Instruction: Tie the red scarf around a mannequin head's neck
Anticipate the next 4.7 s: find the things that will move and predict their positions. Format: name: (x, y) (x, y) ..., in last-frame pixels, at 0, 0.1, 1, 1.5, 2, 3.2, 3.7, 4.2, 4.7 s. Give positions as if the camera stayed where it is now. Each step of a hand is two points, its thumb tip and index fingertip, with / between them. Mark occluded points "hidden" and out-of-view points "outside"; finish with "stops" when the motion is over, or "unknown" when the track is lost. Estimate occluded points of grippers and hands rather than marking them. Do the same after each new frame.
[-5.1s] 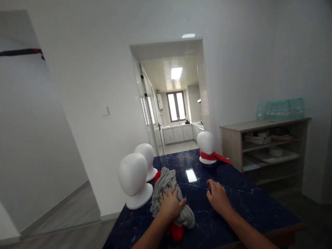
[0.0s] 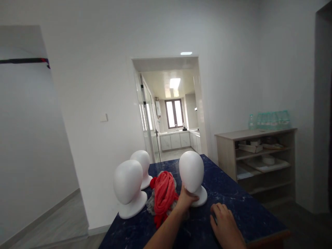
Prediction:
white foam mannequin head: (192, 176) (193, 177) (99, 227) stops
left hand: (198, 200)/(189, 182) (200, 196)/(188, 180) outside/(95, 240) unknown
right hand: (215, 215)/(210, 213) (215, 215)/(211, 213) (214, 215)/(210, 209) (214, 215)/(210, 210) (215, 192)/(215, 188) (217, 190)/(220, 187) stops

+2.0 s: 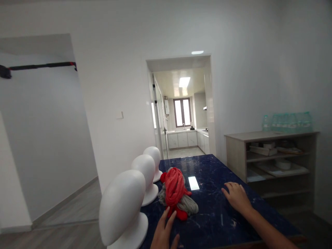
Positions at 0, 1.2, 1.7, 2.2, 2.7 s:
left hand: (179, 232)/(177, 207) (187, 205)/(191, 202) (193, 214)/(198, 210) stops

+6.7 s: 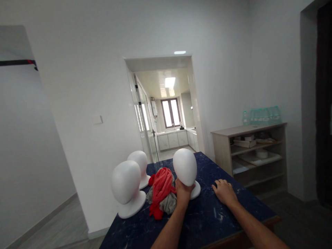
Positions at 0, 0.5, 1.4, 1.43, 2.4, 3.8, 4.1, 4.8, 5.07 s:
coral red scarf: (162, 185) (162, 185) (162, 181) (162, 181) (181, 158) (206, 179) (204, 185) (197, 194) (196, 195)
left hand: (194, 185)/(183, 175) (195, 192)/(185, 179) (157, 180)/(157, 179) (157, 175)/(157, 175) (178, 122)/(182, 124) (155, 161)/(159, 157) (157, 176)/(159, 171) (194, 195)/(194, 188) (193, 192)/(193, 187)
right hand: (213, 185)/(215, 184) (213, 185)/(215, 184) (213, 185)/(215, 184) (213, 185)/(215, 184) (180, 167)/(182, 154) (201, 163)/(201, 159) (201, 173)/(201, 167) (200, 180)/(199, 170) (203, 184)/(202, 178)

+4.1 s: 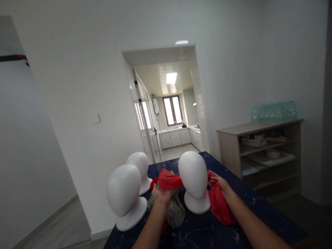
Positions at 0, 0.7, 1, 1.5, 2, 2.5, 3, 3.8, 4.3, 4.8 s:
coral red scarf: (214, 192) (205, 203) (205, 204) (198, 203) (198, 202) (197, 203) (196, 202) (199, 207) (200, 205) (207, 205)
left hand: (159, 182)/(162, 176) (203, 207)/(202, 198) (202, 203)/(201, 196) (198, 205)/(198, 198) unknown
right hand: (209, 178)/(209, 171) (208, 186)/(207, 174) (212, 191)/(210, 184) (201, 204)/(198, 200) (197, 207)/(196, 201) (206, 204)/(201, 199) (208, 203)/(200, 193) (200, 209)/(203, 214) (207, 209)/(204, 213) (225, 216)/(225, 221)

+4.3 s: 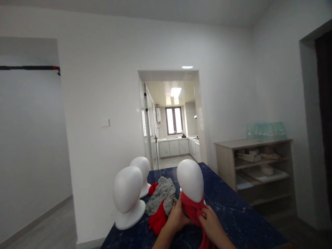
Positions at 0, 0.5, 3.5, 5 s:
white foam mannequin head: (190, 185) (191, 185) (206, 166) (207, 166)
coral red scarf: (195, 210) (200, 209) (207, 176) (214, 178)
left hand: (194, 225)/(184, 191) (193, 222)/(186, 193) (194, 218)/(193, 208) (134, 207)/(126, 199)
right hand: (201, 213)/(198, 217) (217, 219)/(217, 225) (203, 176)/(215, 171) (211, 203)/(212, 199)

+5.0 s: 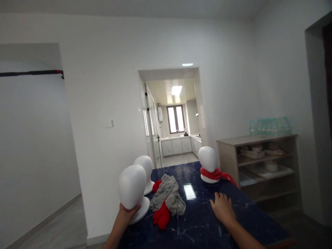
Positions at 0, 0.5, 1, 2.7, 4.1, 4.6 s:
white foam mannequin head: (133, 192) (133, 196) (184, 189) (187, 190) stops
gray scarf: (169, 194) (169, 194) (169, 194) (162, 191) (157, 210) (162, 204)
bright red knit scarf: (162, 216) (162, 216) (162, 216) (145, 214) hidden (149, 210)
left hand: (139, 204)/(131, 196) (137, 207)/(132, 204) (192, 200)/(187, 193) (172, 207)/(170, 199) (154, 187)/(155, 194) (167, 222)/(165, 211)

